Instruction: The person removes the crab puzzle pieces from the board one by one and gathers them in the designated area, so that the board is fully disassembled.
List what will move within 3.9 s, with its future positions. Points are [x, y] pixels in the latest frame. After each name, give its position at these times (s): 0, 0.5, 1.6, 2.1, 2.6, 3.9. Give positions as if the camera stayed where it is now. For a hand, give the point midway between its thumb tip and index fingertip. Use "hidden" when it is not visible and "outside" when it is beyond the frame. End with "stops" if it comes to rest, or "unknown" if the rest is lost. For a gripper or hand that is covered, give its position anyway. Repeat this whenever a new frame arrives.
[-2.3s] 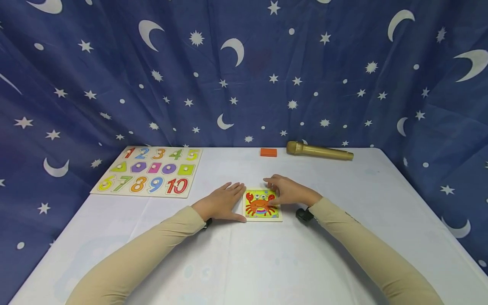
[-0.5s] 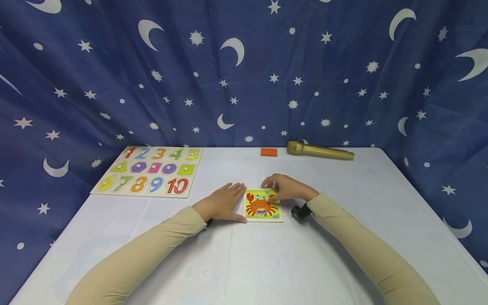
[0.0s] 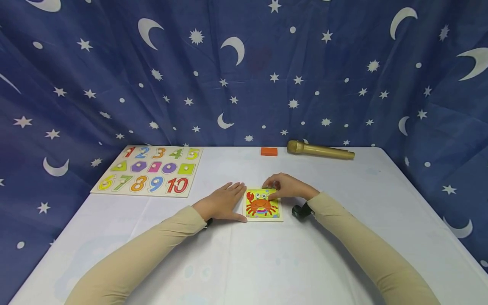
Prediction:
right hand: [264, 194] [257, 195] [253, 194] [253, 194] [253, 195] [257, 189]

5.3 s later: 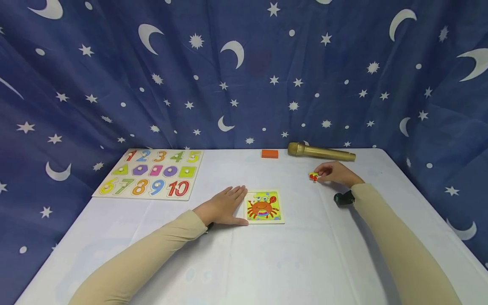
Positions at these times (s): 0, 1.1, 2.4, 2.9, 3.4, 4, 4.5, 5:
right hand: [315, 177] [312, 178] [263, 196] [259, 197] stops

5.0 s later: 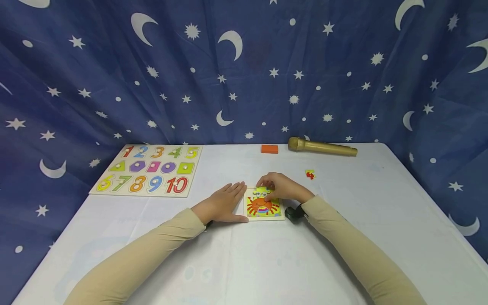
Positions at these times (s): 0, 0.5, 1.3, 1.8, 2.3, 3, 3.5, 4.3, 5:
yellow puzzle piece with crab eyes: [260, 191] [258, 193] [257, 194] [258, 194] [260, 196] [262, 192] [274, 188] [327, 175] [325, 173]
right hand: [259, 194] [260, 194] [261, 195] [260, 196] [262, 198] [264, 192] [275, 189] [328, 176] [326, 173]

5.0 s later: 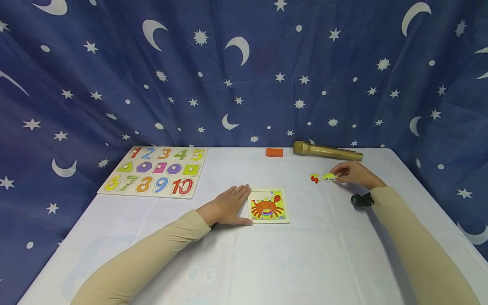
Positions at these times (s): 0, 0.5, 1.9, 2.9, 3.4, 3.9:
right hand: [331, 177] [330, 178] [300, 185] [274, 200] stops

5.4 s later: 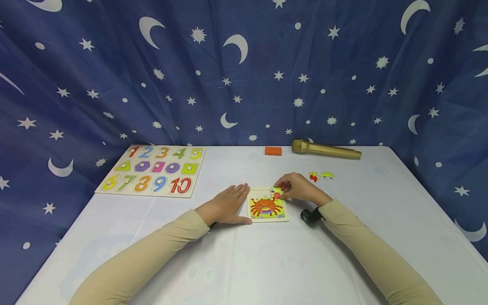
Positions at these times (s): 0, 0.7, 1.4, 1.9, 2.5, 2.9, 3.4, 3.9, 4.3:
yellow puzzle piece with round red claw: [276, 193] [284, 195] [326, 192] [348, 180] [345, 177] stops
right hand: [277, 193] [285, 195] [327, 192] [347, 181] [345, 176] [343, 176] [341, 176] [341, 176] [345, 174]

